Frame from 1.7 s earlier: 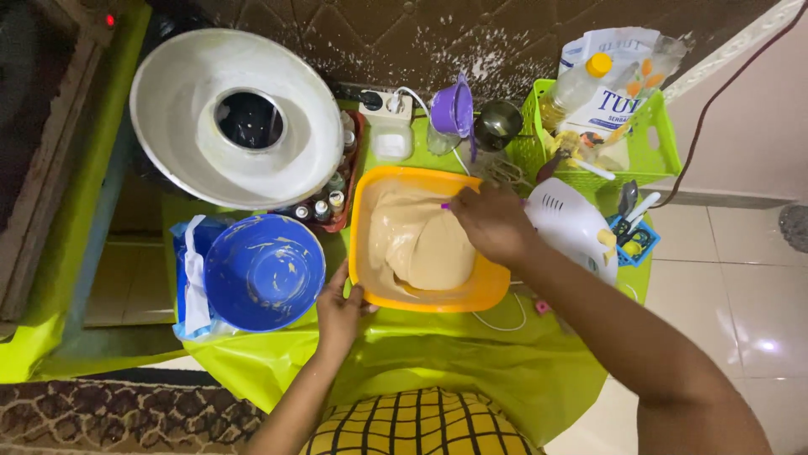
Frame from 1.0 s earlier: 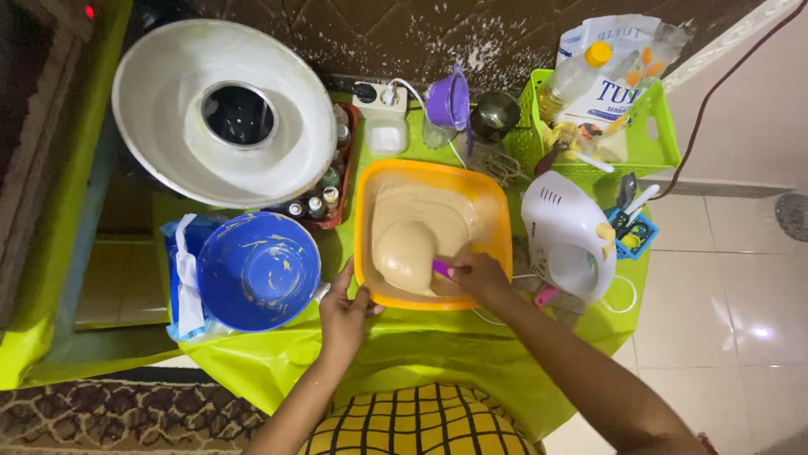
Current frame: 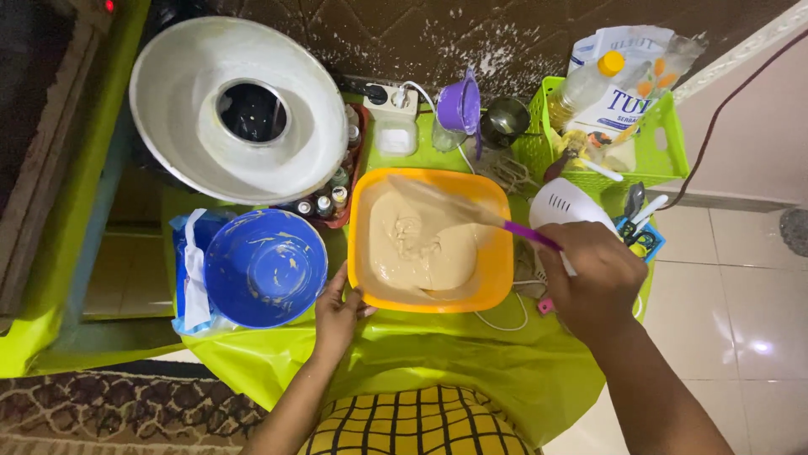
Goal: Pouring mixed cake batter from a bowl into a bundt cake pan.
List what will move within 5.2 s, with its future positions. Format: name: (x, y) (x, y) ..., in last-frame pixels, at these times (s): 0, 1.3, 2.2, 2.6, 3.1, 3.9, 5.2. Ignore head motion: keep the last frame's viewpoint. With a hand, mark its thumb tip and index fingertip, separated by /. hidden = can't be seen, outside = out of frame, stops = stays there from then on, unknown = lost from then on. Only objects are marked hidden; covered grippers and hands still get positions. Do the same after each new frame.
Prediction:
purple-handled spatula: (500, 224) (413, 238) (460, 273) (449, 236) (489, 231) (490, 200) (492, 208)
right hand: (534, 236)/(540, 229) (404, 254)/(415, 255) (470, 276)/(471, 274) (469, 250)/(466, 243) (522, 241)/(519, 233) (498, 183)/(510, 184) (507, 202)/(515, 216)

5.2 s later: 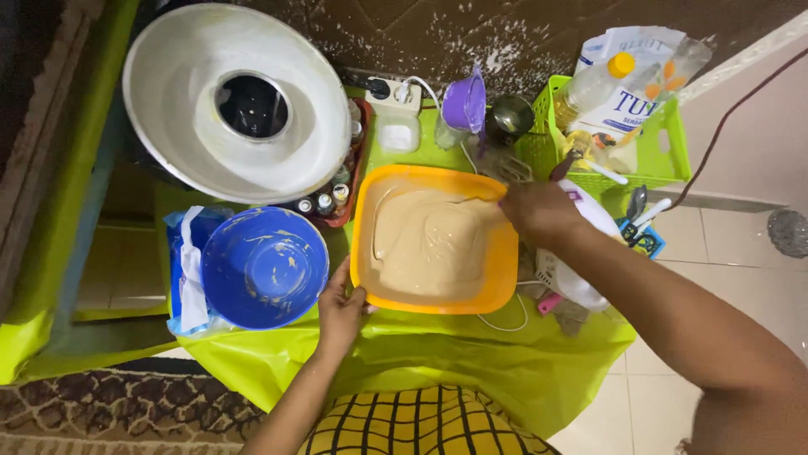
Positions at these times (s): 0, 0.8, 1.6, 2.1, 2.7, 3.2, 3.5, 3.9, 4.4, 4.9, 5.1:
purple-handled spatula: (499, 206) (433, 291) (503, 278) (454, 241) (534, 225) (495, 213) (456, 226) (480, 249) (437, 233) (432, 187) (476, 200)
right hand: (515, 200)/(521, 215) (444, 293)/(451, 310) (509, 274)/(511, 273) (471, 257)/(471, 252) (578, 247)/(582, 240) (516, 217)/(512, 219) (470, 223)/(463, 223) (505, 244)/(500, 251) (439, 241)/(442, 244) (444, 176)/(449, 184) (495, 185)/(500, 198)

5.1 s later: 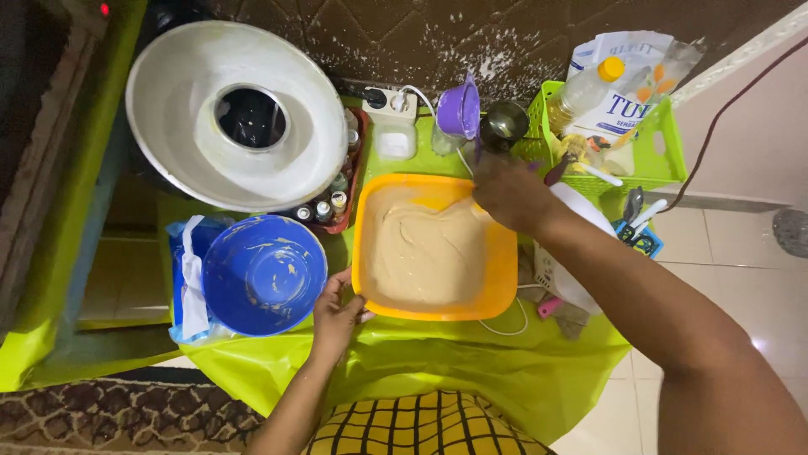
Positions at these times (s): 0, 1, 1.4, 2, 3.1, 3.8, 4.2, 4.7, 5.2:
purple-handled spatula: (472, 202) (460, 230) (508, 261) (448, 242) (497, 224) (464, 260) (467, 198) (450, 267) (464, 224)
right hand: (491, 187)/(496, 200) (475, 248)/(468, 241) (520, 246)/(526, 256) (461, 261)/(464, 254) (533, 233)/(534, 229) (476, 257)/(467, 257) (479, 202)/(483, 214) (462, 269)/(464, 264) (489, 235)/(484, 230)

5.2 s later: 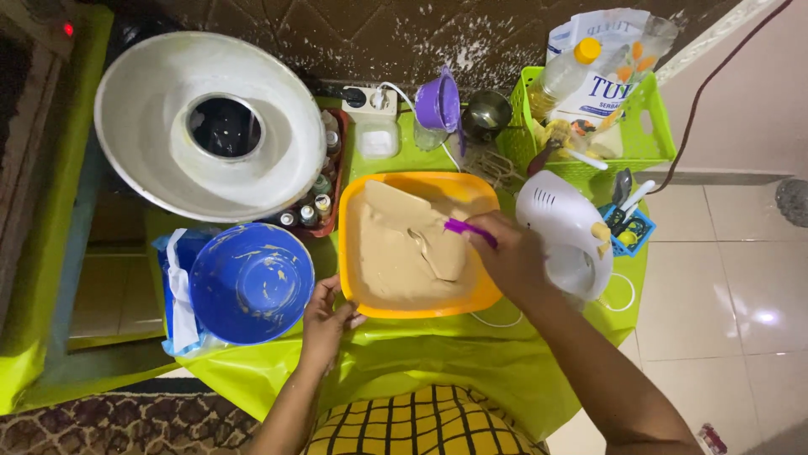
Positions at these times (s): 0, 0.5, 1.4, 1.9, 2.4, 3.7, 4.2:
purple-handled spatula: (447, 224) (516, 206) (480, 270) (433, 237) (506, 222) (486, 289) (486, 289)
left hand: (355, 305)/(344, 281) (354, 304)/(347, 279) (356, 307)/(345, 282) (354, 305)/(344, 281) (352, 305)/(344, 275) (328, 244)/(354, 236) (318, 263)/(346, 251)
right hand: (472, 234)/(468, 229) (553, 225)/(560, 214) (490, 266)/(500, 263) (457, 249)/(454, 241) (550, 237)/(555, 230) (487, 303)/(491, 271) (500, 311)/(503, 269)

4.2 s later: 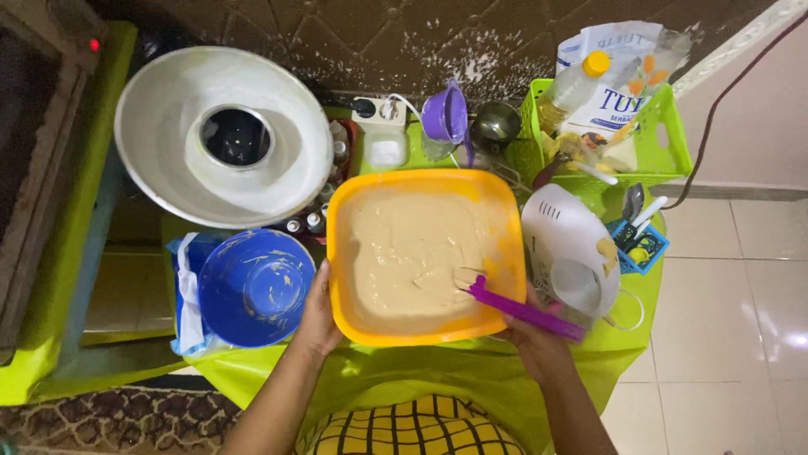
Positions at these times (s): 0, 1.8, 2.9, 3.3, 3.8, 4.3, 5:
orange plastic mixing bowl: (425, 257) hidden (268, 276) (246, 278) (244, 260) (270, 251) (290, 224)
purple-handled spatula: (497, 301) hidden (369, 260) (346, 254) (350, 247) (372, 248) (384, 227)
silver bundt cake pan: (226, 138) (421, 173) (419, 229) (368, 181) (432, 247) (410, 258) (410, 258)
right hand: (506, 320)/(512, 277) (505, 227)/(510, 229) (497, 254)/(492, 252) (456, 206)/(452, 206) (508, 279)/(503, 277) (486, 282)/(488, 276) (421, 225)/(426, 226)

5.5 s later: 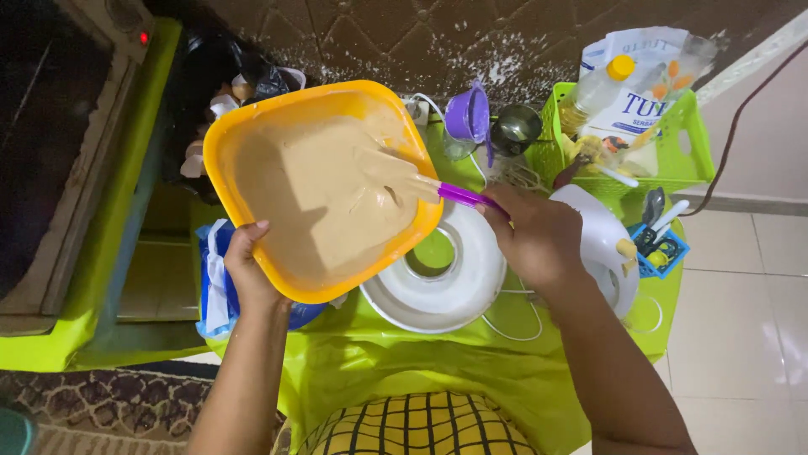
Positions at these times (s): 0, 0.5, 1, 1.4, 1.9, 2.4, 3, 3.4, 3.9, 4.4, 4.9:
orange plastic mixing bowl: (323, 190) (328, 179) (331, 172) (338, 167) (341, 164) (334, 164) (314, 169) (295, 177) (275, 194) (270, 214) (271, 240)
purple-handled spatula: (442, 190) (451, 191) (451, 190) (455, 187) (453, 187) (447, 187) (432, 191) (418, 195) (401, 205) (393, 213) (392, 223)
left hand: (261, 226)/(262, 215) (275, 212)/(264, 194) (279, 208)/(266, 188) (287, 200)/(271, 173) (292, 195)/(275, 167) (286, 198)/(268, 165) (266, 204)/(247, 172) (247, 215)/(228, 181) (223, 236)/(207, 201) (219, 260)/(202, 223) (209, 296)/(209, 253)
right hand: (488, 210)/(490, 202) (490, 216)/(490, 203) (490, 213)/(494, 206) (492, 211)/(496, 203) (491, 212)/(492, 204) (486, 211)/(486, 204) (474, 215)/(470, 208) (459, 218)/(457, 211) (437, 224)/(437, 219) (430, 228)/(430, 224) (435, 237)/(433, 227)

